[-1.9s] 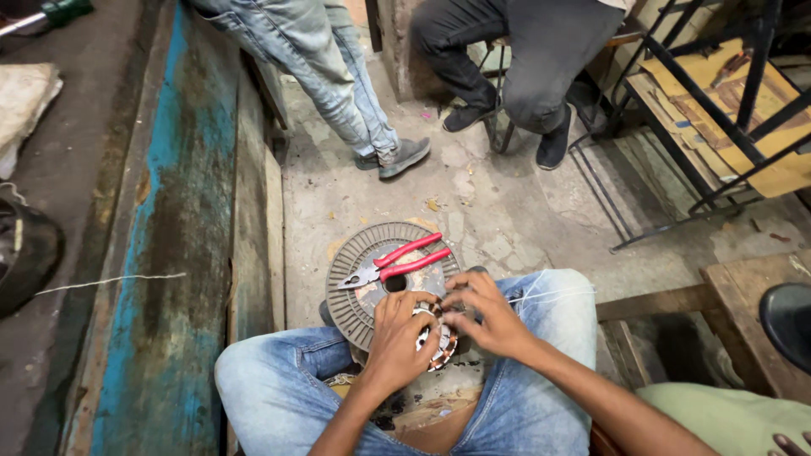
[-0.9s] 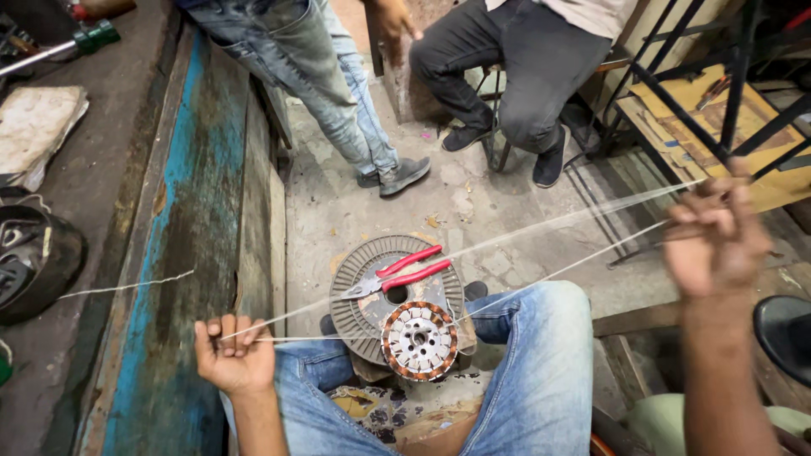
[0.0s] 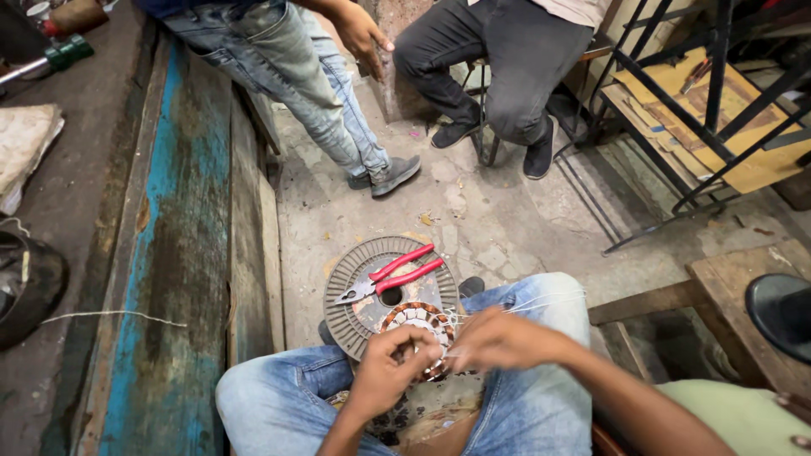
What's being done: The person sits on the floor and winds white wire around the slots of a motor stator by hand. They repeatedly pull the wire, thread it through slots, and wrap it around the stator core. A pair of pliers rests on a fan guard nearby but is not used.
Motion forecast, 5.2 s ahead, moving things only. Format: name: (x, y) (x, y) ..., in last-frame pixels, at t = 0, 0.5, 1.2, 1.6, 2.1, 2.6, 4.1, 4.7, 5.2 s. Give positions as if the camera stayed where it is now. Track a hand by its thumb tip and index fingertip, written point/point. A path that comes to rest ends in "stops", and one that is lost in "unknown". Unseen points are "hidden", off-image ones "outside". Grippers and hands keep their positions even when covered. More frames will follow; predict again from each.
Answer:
white wire: (488, 317) (577, 293) (538, 308) (517, 315) (490, 306) (514, 300) (443, 320) (422, 256) (347, 136)
left hand: (434, 349)/(433, 345) (368, 330)/(376, 326) (428, 353)/(421, 333) (438, 350)/(429, 334) (447, 379)/(448, 373) (433, 348)/(429, 337) (421, 355)/(414, 366) (251, 308)/(263, 330) (190, 263)/(210, 273)
right hand: (477, 357)/(477, 344) (697, 217)/(699, 229) (441, 339)/(441, 326) (529, 248)/(534, 244) (522, 294)/(520, 302) (465, 326)/(450, 314) (449, 310)/(453, 298) (507, 198)/(523, 185) (574, 318)/(592, 291)

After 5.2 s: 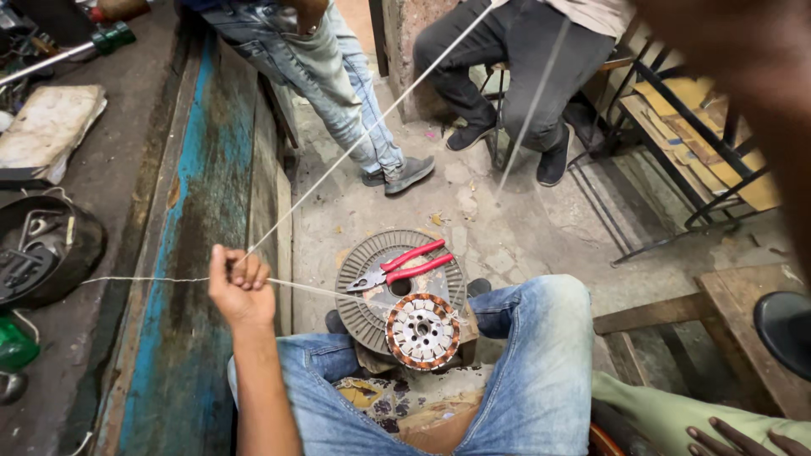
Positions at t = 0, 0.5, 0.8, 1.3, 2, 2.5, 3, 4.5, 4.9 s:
white wire: (370, 129) (476, 175) (490, 314) (546, 222) (529, 310) (528, 310) (531, 304) (407, 243) (506, 219)
left hand: (210, 244)/(228, 255) (191, 225)/(208, 236) (416, 245)/(421, 246) (387, 262)/(394, 261) (438, 334)/(434, 324) (439, 332)/(434, 323) (443, 323)/(439, 315) (264, 214)/(257, 220) (245, 197)/(237, 210)
right hand: (579, 302)/(596, 274) (798, 415)/(765, 399) (575, 219)/(552, 177) (695, 172)/(689, 179) (449, 328)/(445, 320) (450, 328)/(453, 319) (453, 318)/(449, 306) (539, 258)/(530, 240) outside

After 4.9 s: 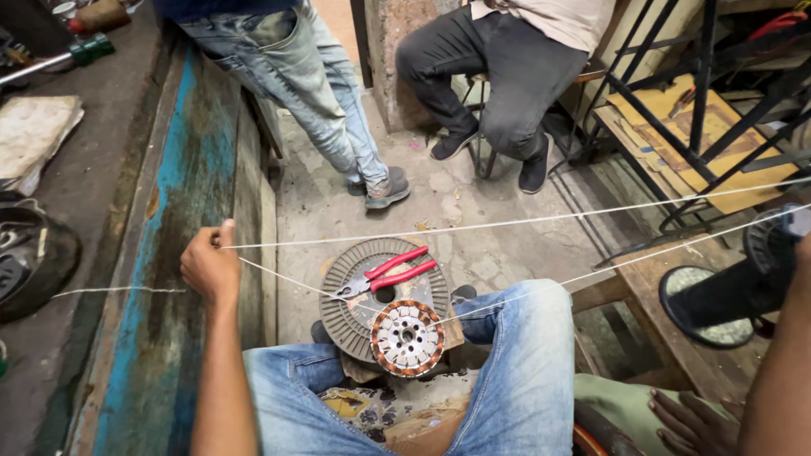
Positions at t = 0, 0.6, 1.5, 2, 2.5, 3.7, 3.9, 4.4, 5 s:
white wire: (488, 225) (433, 323) (523, 230) (466, 290) (506, 311) (503, 309) (506, 311) (373, 304) (500, 252)
left hand: (228, 207)/(218, 220) (420, 258)/(418, 251) (352, 279)/(360, 281) (379, 235)/(357, 186) (409, 326)/(404, 316) (418, 321)/(415, 316) (426, 336)/(420, 315) (308, 273)/(302, 274) (269, 249)/(276, 249)
right hand: (786, 177)/(783, 170) (462, 321)/(450, 321) (645, 191)/(631, 194) (488, 286)/(488, 277) (434, 340)/(438, 333) (426, 325)/(429, 318) (432, 324)/(432, 320) (455, 329)/(449, 316) (702, 191)/(725, 175)

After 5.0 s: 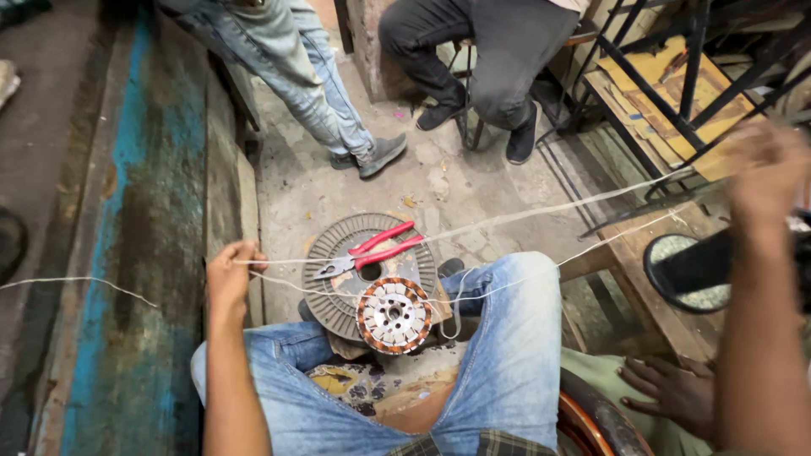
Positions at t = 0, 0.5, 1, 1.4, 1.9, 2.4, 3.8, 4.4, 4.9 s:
white wire: (488, 224) (475, 293) (466, 222) (485, 284) (481, 287) (439, 305) (492, 284) (489, 286) (387, 314)
left hand: (248, 228)/(256, 227) (393, 265)/(387, 251) (247, 268)/(258, 273) (355, 183)/(355, 178) (415, 205)/(417, 176) (412, 315)/(410, 307) (404, 306)/(401, 296) (407, 311)/(403, 309) (369, 355)/(362, 358)
right hand: (690, 157)/(714, 140) (419, 331)/(409, 317) (658, 185)/(654, 191) (531, 223)/(534, 218) (421, 318)/(414, 309) (435, 295)/(432, 290) (422, 312)/(419, 304) (418, 315)/(413, 298) (406, 261)/(403, 251)

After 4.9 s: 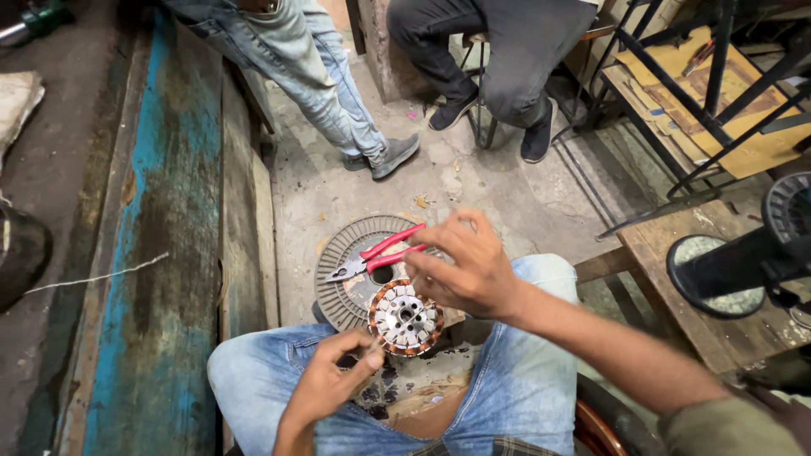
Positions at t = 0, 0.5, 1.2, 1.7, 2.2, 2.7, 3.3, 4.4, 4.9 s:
white wire: (399, 317) (419, 136) (502, 288) (507, 204) (494, 257) (469, 294) (497, 285) (427, 305) (445, 240)
left hand: (381, 357)/(375, 360) (263, 320)/(273, 338) (303, 214)/(310, 219) (365, 275)/(367, 282) (388, 226)/(376, 185) (417, 318)/(422, 306) (422, 304)/(417, 296) (425, 325)/(421, 323) (353, 332)/(354, 341)
right hand: (418, 264)/(415, 253) (563, 150)/(590, 67) (723, 273)/(633, 230) (591, 158)/(573, 169) (564, 234)/(549, 223) (495, 269)/(486, 254) (436, 319)/(433, 308) (432, 315)/(429, 302) (481, 204)/(489, 195)

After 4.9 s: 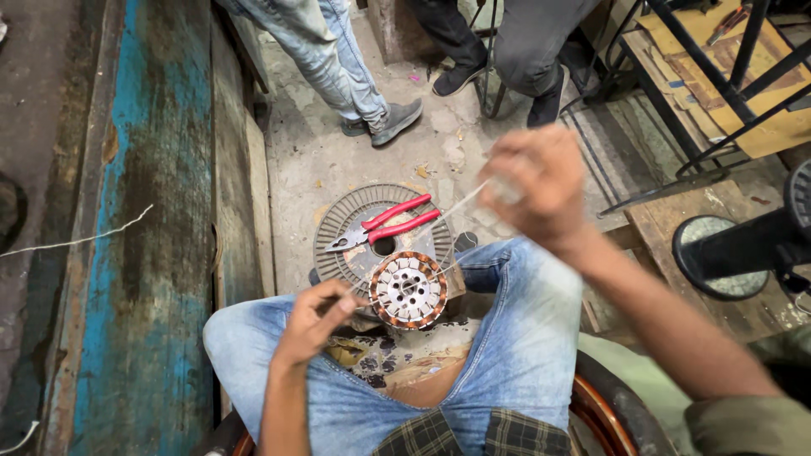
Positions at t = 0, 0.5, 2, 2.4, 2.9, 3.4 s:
white wire: (450, 212) (475, 159) (528, 209) (448, 274) (429, 279) (444, 270)
left hand: (351, 302)/(352, 311) (197, 263)/(215, 291) (368, 303)/(367, 312) (409, 289)/(402, 284) (426, 292)/(421, 279) (428, 287)/(424, 281)
right hand: (490, 175)/(500, 165) (670, 110)/(690, 43) (596, 181)/(597, 182) (465, 271)/(461, 262) (438, 290)/(435, 279) (446, 269)/(442, 263)

